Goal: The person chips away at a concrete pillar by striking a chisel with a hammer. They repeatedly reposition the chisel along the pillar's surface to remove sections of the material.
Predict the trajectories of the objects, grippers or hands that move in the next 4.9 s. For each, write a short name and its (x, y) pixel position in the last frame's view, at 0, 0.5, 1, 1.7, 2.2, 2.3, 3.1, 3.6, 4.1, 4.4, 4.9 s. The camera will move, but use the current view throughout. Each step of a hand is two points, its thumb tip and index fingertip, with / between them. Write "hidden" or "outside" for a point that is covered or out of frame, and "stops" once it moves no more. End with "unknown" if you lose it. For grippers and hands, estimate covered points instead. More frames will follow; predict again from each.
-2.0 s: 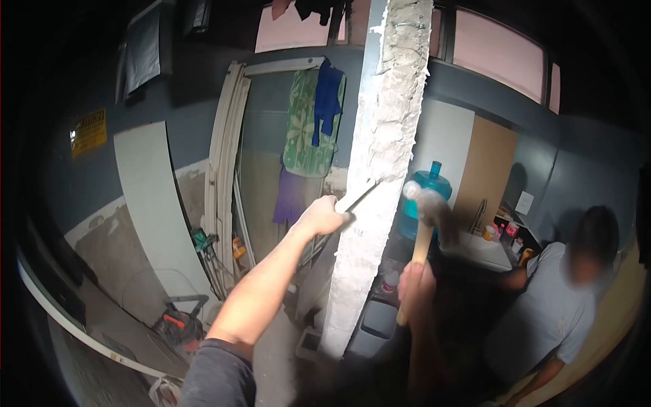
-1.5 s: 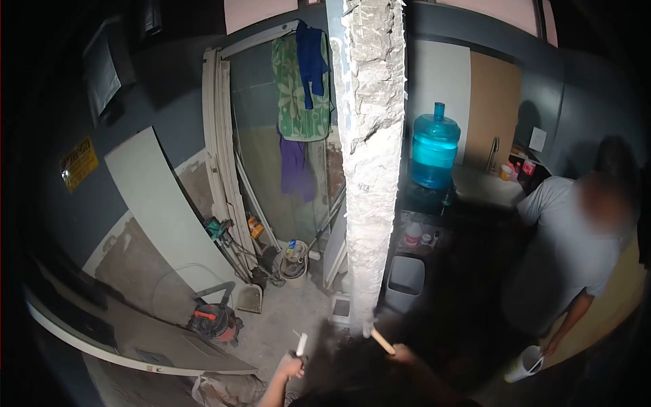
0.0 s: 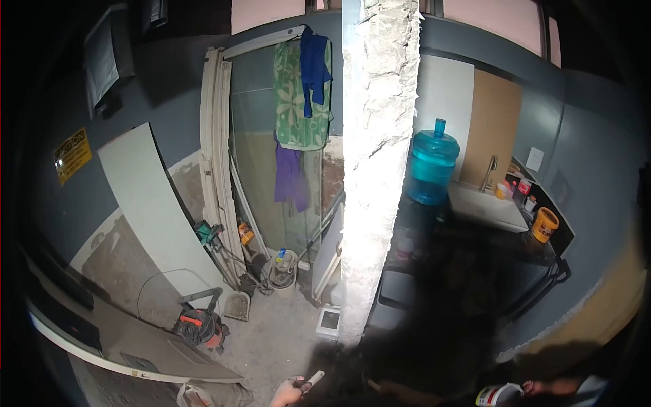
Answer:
claw hammer with wooden handle: (374, 386) (379, 379) (372, 337) (421, 328) (393, 337) (383, 333) (377, 332) (388, 365) (393, 383) (382, 383) (385, 392)
white-handled chisel tool: (310, 384) (311, 387) (313, 342) (317, 353) (315, 373) (302, 365) (256, 376) (268, 387) (275, 393) (287, 385) (278, 391)
left hand: (310, 385)/(302, 380) (313, 386)/(310, 391) (320, 351)/(321, 352) (325, 366)/(331, 369) (339, 385)/(362, 381) (330, 377)/(345, 368) (255, 375)/(266, 385) (276, 406)/outside (282, 392)/(280, 399) (290, 386)/(288, 394) (281, 390)/(281, 398)
right hand: (373, 393)/(376, 392) (378, 386)/(381, 386) (378, 352)/(381, 352) (398, 354)/(403, 364) (372, 357)/(360, 360) (365, 348)/(360, 358) (366, 353)/(374, 358) (407, 397)/(408, 396) (404, 393)/(406, 387) (394, 395)/(395, 389) (398, 397)/(399, 397)

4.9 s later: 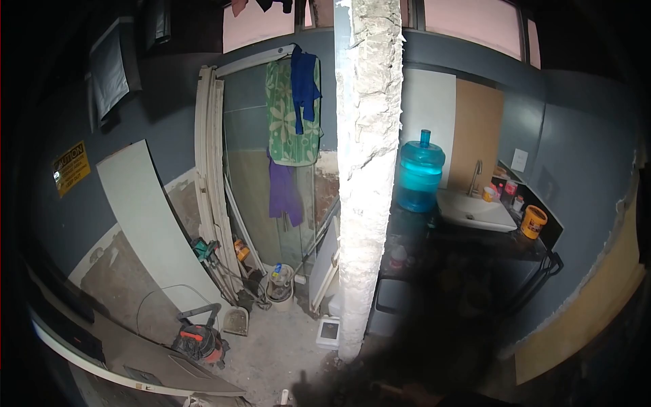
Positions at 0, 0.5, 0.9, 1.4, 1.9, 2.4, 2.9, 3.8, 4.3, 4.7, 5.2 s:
claw hammer with wooden handle: (391, 389) (391, 363) (390, 337) (460, 243) (418, 238) (468, 204) (412, 177) (436, 158) (409, 186) (458, 177) (513, 206)
white-handled chisel tool: (285, 398) (291, 257) (338, 165) (348, 162) (359, 183) (342, 164) (345, 164) (347, 162) (346, 166) stops
left hand: (288, 396)/(288, 405) (292, 276)/(294, 266) (327, 169)/(321, 184) (341, 166)/(336, 177) (357, 200)/(342, 196) (335, 182)/(327, 180) (337, 181)/(325, 179) (341, 183)/(326, 182) (339, 185)/(324, 185) stops
right hand: (403, 392)/(404, 393) (400, 398)/(403, 393) (391, 355)/(392, 360) (454, 272)/(431, 279) (419, 262)/(403, 275) (471, 244)/(433, 244) (417, 213)/(419, 210) (432, 208)/(428, 213) (413, 218)/(416, 220) (441, 215)/(426, 212) (459, 234)/(433, 222)

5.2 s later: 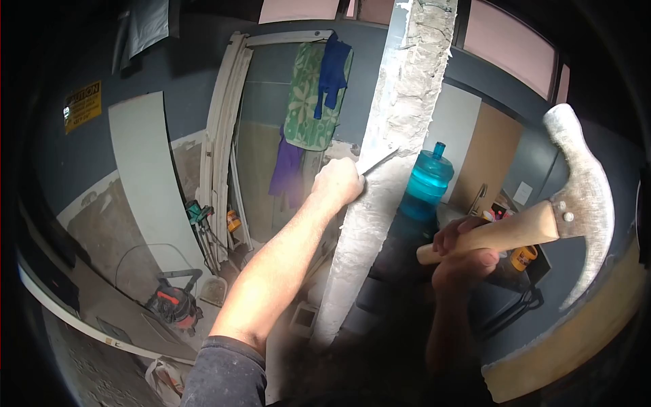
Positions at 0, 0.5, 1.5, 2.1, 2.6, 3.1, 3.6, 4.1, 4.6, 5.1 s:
claw hammer with wooden handle: (524, 228) (524, 222) (417, 194) (416, 196) (419, 189) (457, 209) (455, 214) (421, 184) (461, 174) (454, 242)
white-handled chisel tool: (369, 162) (369, 160) (368, 162) (370, 160) (371, 160) (355, 158) (368, 157) (373, 159) (374, 160) (361, 238)
left hand: (361, 179)/(346, 176) (360, 179)/(346, 175) (352, 176)/(349, 173) (354, 178)/(350, 177) (355, 179)/(349, 175) (360, 181)/(356, 185) (367, 177)/(359, 184) (369, 179)/(353, 176) (368, 180)/(357, 180) (354, 252)/(346, 246)
right hand: (475, 241)/(449, 228) (490, 238)/(457, 221) (410, 226)/(410, 226) (407, 233)/(413, 226) (412, 221)/(417, 216) (451, 233)/(431, 247) (453, 237)/(429, 248) (416, 214)/(426, 213) (428, 203)/(440, 201) (447, 261)/(431, 271)

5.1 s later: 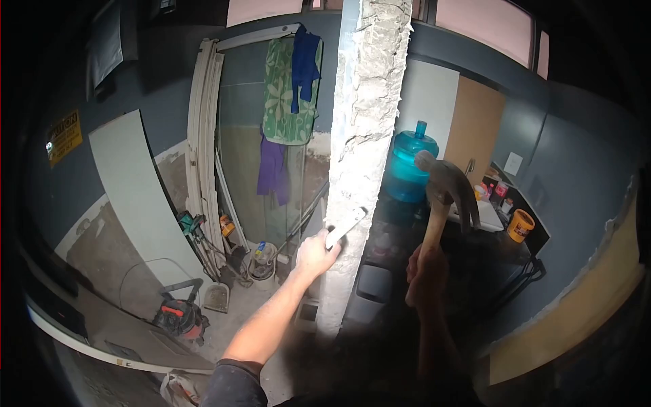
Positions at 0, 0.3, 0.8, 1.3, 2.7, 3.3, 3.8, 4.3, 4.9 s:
claw hammer with wooden handle: (435, 224) (430, 238) (390, 179) (261, 88) (317, 139) (305, 132) (330, 137) (274, 98) (336, 65)
white-handled chisel tool: (343, 229) (350, 197) (310, 154) (320, 160) (320, 163) (320, 160) (321, 163) (321, 157) (305, 168)
left hand: (337, 244)/(328, 238) (346, 213)/(338, 205) (305, 164)/(315, 175) (326, 174)/(315, 179) (324, 176)/(317, 181) (322, 175)/(315, 177) (324, 179)/(317, 181) (327, 177)/(319, 180) (315, 185)/(312, 193)
right hand: (430, 245)/(415, 257) (430, 259)/(407, 266) (403, 211)/(401, 215) (318, 127)/(327, 116) (362, 151)/(359, 140) (353, 143)/(349, 132) (360, 147)/(351, 139) (315, 132)/(307, 114) (378, 90)/(402, 98)

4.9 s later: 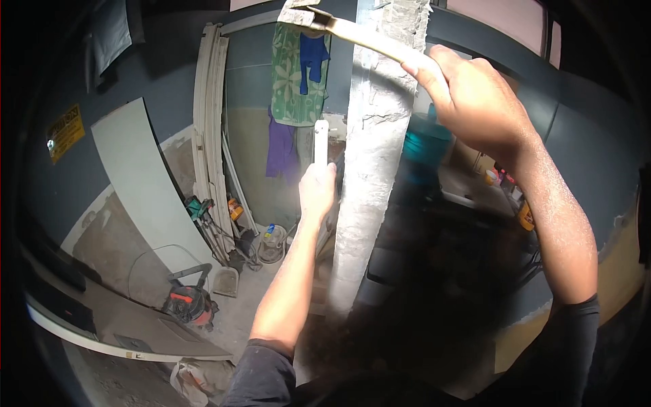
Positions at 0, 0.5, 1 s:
claw hammer with wooden handle: (366, 38) (388, 67) (386, 87)
right hand: (414, 66)/(435, 77) (429, 103)/(448, 104) (426, 115)/(446, 115)

